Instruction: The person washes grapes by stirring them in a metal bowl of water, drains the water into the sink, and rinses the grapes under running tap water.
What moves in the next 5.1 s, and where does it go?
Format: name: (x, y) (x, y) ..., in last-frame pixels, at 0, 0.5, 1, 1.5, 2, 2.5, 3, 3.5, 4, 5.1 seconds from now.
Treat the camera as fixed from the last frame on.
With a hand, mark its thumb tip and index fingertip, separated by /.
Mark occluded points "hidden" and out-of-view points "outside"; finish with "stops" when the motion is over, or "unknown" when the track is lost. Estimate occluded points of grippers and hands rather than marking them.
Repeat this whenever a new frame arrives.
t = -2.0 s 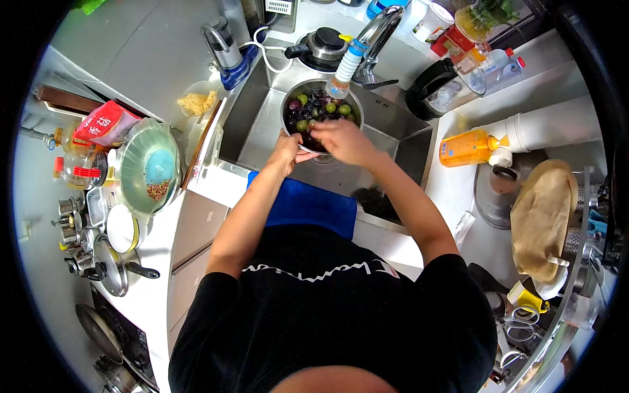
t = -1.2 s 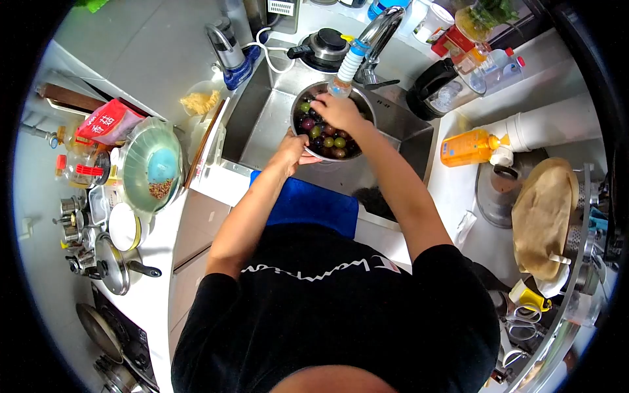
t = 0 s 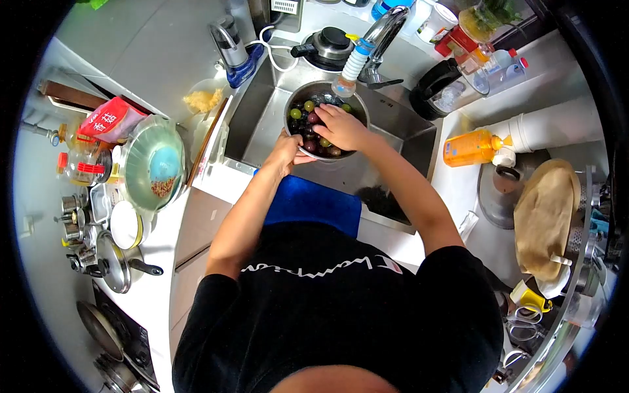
right hand: (317, 124)/(321, 108) (312, 137)/(309, 117) (306, 118)/(317, 107) (302, 117)/(309, 105) (317, 101)/(324, 99) (321, 97)/(326, 101) (330, 105)/(334, 100) (345, 119)/(348, 97) (367, 118)/(366, 118) (320, 137)/(316, 121)

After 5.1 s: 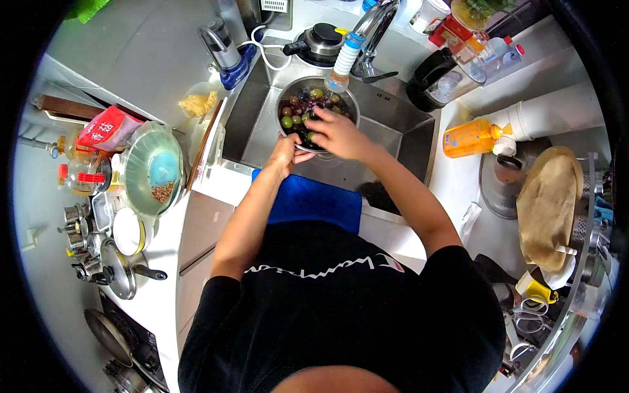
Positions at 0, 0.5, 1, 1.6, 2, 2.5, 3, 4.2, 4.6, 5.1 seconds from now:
metal bowl of grapes: (316, 114) (314, 113) (314, 113) (322, 110) (320, 109) (316, 111) (314, 116) (318, 126) stops
left hand: (298, 137)/(306, 139) (297, 137)/(305, 137) (294, 137)/(301, 138) (302, 135)/(310, 135) (302, 135)/(309, 135) (297, 137)/(304, 137) (295, 142)/(289, 130) (299, 154)/(294, 142) (297, 154)/(301, 149) (299, 159)/(297, 145)
right hand: (315, 134)/(311, 118) (317, 124)/(312, 112) (357, 102)/(353, 97) (310, 132)/(305, 112) (324, 109)/(319, 97) (365, 108)/(367, 98) (295, 136)/(298, 109) (322, 109)/(323, 102) (327, 106)/(327, 97) (340, 101)/(336, 94)

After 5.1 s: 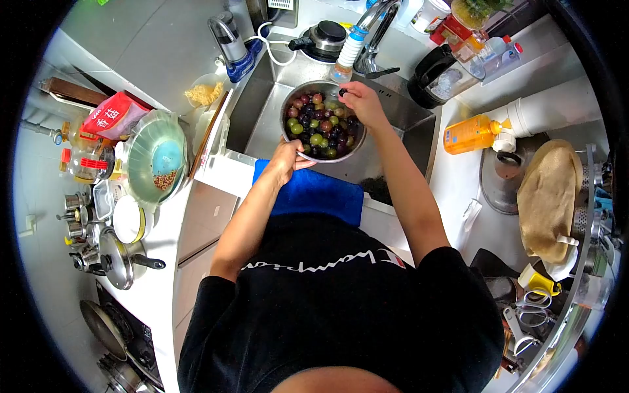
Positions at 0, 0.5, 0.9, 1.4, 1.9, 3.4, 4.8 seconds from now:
metal bowl of grapes: (323, 121) (319, 118) (320, 118) (321, 116) (325, 115) (316, 111) (313, 108)
left hand: (302, 148)/(300, 136) (301, 141)/(306, 140) (302, 144)/(299, 134) (302, 142)/(303, 134) (305, 137)/(309, 135) (304, 137)/(298, 126) (295, 124)/(285, 110)
right hand: (343, 93)/(339, 87) (328, 116)/(330, 104) (309, 130)/(311, 107) (301, 121)/(308, 100) (306, 106)/(309, 93) (320, 96)/(328, 95) (306, 97)/(323, 85)

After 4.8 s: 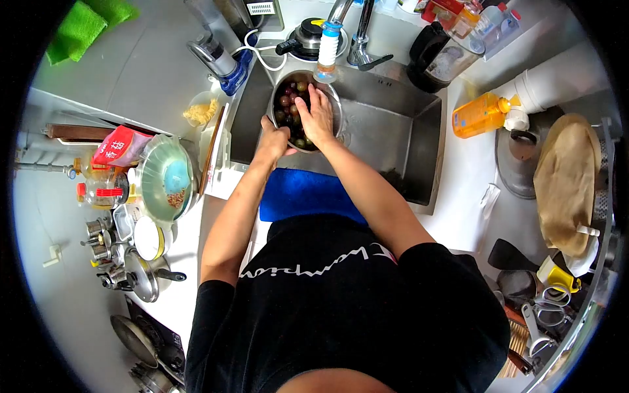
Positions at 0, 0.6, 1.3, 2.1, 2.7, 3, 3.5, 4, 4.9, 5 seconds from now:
metal bowl of grapes: (306, 111) (303, 111) (299, 109) (296, 107) (291, 106) stops
left hand: (288, 131)/(278, 118) (288, 130)/(265, 116) (285, 131)/(258, 112) (283, 130)/(252, 105) (280, 129)/(249, 101) stops
right hand: (297, 101)/(313, 85) (296, 98)/(309, 84) (293, 95)/(308, 79) (291, 93)/(307, 76) stops

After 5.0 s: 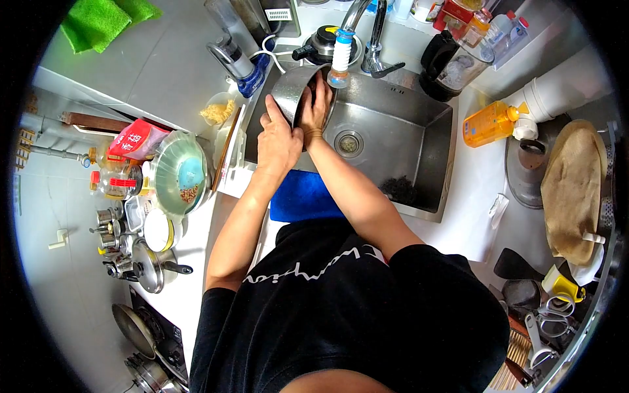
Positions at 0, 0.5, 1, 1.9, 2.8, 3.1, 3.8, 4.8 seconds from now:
metal bowl of grapes: (302, 106) (302, 105) (319, 119) (333, 104) (334, 91) (334, 93) (330, 96) (334, 116)
left hand: (294, 130)/(264, 98) (294, 129)/(263, 98) (305, 143)/(318, 144) (314, 130)/(326, 130) (319, 117)/(326, 116) (318, 118)/(324, 119) (321, 123)/(328, 123) (315, 113)/(314, 112)
right hand: (306, 89)/(321, 72) (306, 89)/(321, 72) (325, 105)/(325, 93) (388, 73)/(396, 73) (395, 72)/(396, 61) (397, 72)/(400, 73) (363, 105)/(361, 113) (363, 121)/(358, 120)

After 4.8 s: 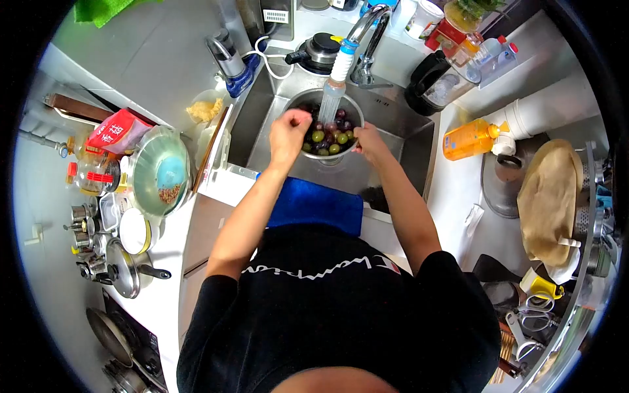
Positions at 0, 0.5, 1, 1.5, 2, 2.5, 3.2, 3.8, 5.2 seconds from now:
left hand: (308, 120)/(306, 118) (312, 102)/(310, 108) (304, 135)/(310, 138) (306, 145)/(303, 135) (302, 139)/(307, 134) (300, 138)/(300, 129) (299, 141)/(304, 140) (305, 140)/(309, 138) (312, 143)/(308, 129)
right hand: (351, 130)/(346, 129) (361, 127)/(356, 125) (359, 125)/(353, 120) (329, 105)/(325, 103) (361, 94)/(360, 89) (378, 91)/(379, 88) (379, 85)/(380, 88) (373, 91)/(375, 88) (327, 110)/(326, 98)

